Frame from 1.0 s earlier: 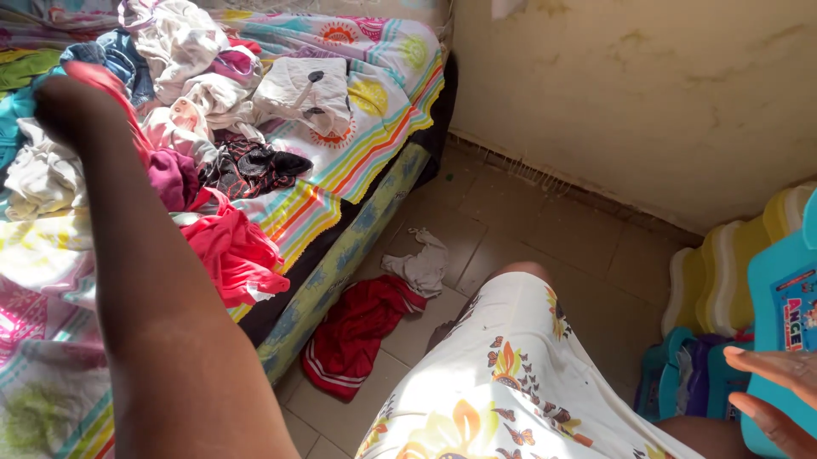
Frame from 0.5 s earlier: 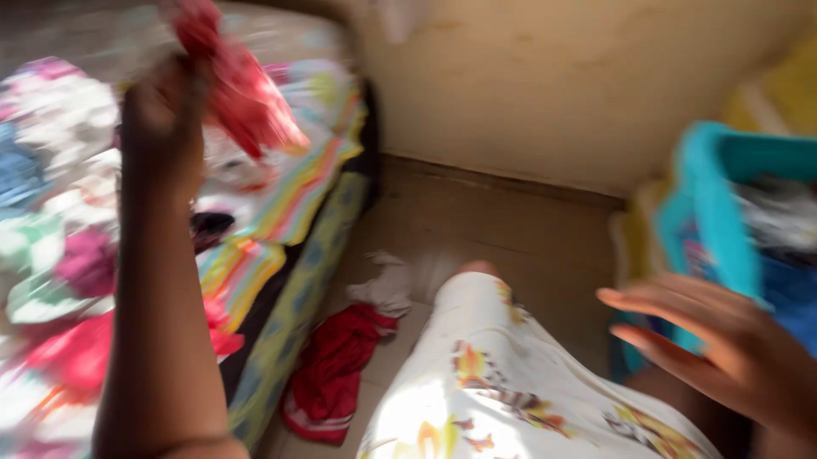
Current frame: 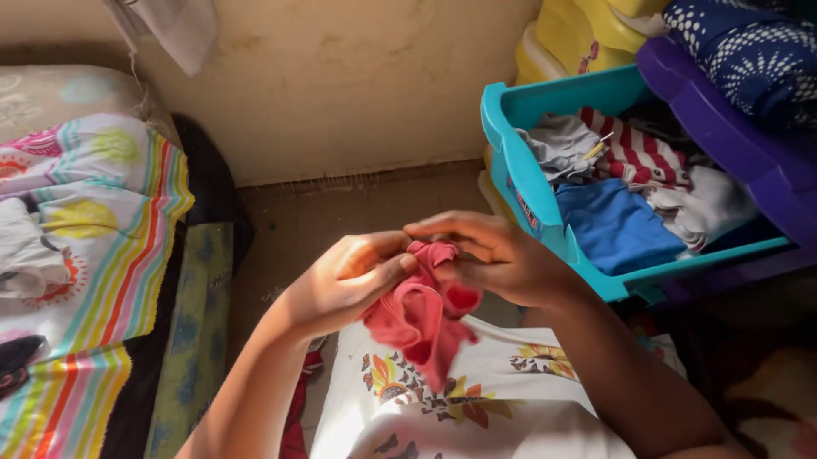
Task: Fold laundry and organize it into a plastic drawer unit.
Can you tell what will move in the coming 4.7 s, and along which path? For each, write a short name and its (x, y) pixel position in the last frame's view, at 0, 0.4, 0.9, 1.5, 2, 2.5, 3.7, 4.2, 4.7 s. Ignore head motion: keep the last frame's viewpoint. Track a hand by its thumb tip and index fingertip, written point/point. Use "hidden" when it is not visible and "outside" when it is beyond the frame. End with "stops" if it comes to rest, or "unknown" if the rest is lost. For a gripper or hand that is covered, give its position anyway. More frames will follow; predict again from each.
coral pink underwear: (421, 312) (451, 264) (465, 282) (490, 269) (413, 213) (473, 280) (458, 233) (443, 278) (456, 291)
left hand: (410, 261)/(417, 262) (367, 281)/(368, 247) (414, 299)/(417, 216) (381, 265)/(390, 238) (316, 177)/(307, 157) (312, 286)/(266, 256) (440, 248)/(455, 238) (405, 234)/(432, 227) (418, 254)/(413, 236)
right hand: (447, 268)/(425, 219) (546, 190)/(543, 165) (515, 225)/(498, 209) (609, 211)/(597, 200) (580, 184)/(578, 153) (666, 211)/(701, 177) (454, 183)/(464, 162) (484, 275)/(457, 256) (484, 276)/(485, 239)

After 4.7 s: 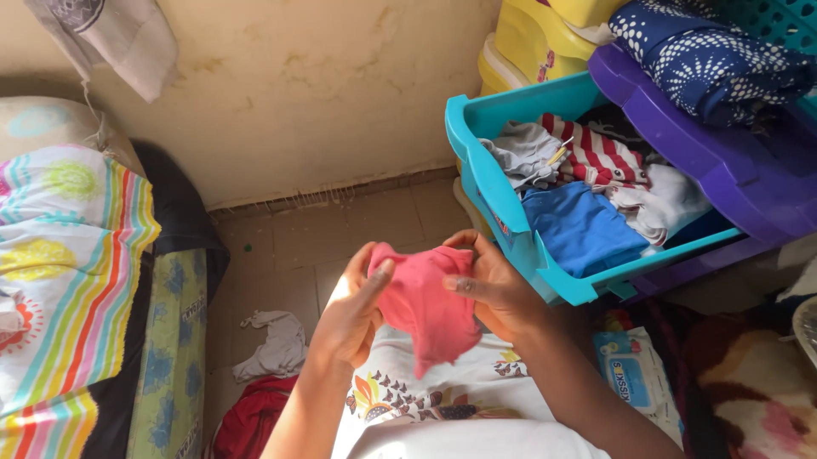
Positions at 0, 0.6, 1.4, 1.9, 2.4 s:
coral pink underwear: (425, 300) (421, 302) (444, 293) (374, 261) (407, 273)
left hand: (384, 265)/(381, 246) (398, 312)/(398, 259) (413, 285)/(420, 273) (354, 264)/(369, 256) (373, 280)/(390, 272)
right hand: (451, 283)/(452, 245) (457, 304)/(437, 270) (462, 255)/(465, 254) (447, 282)/(433, 271) (451, 272)/(439, 250)

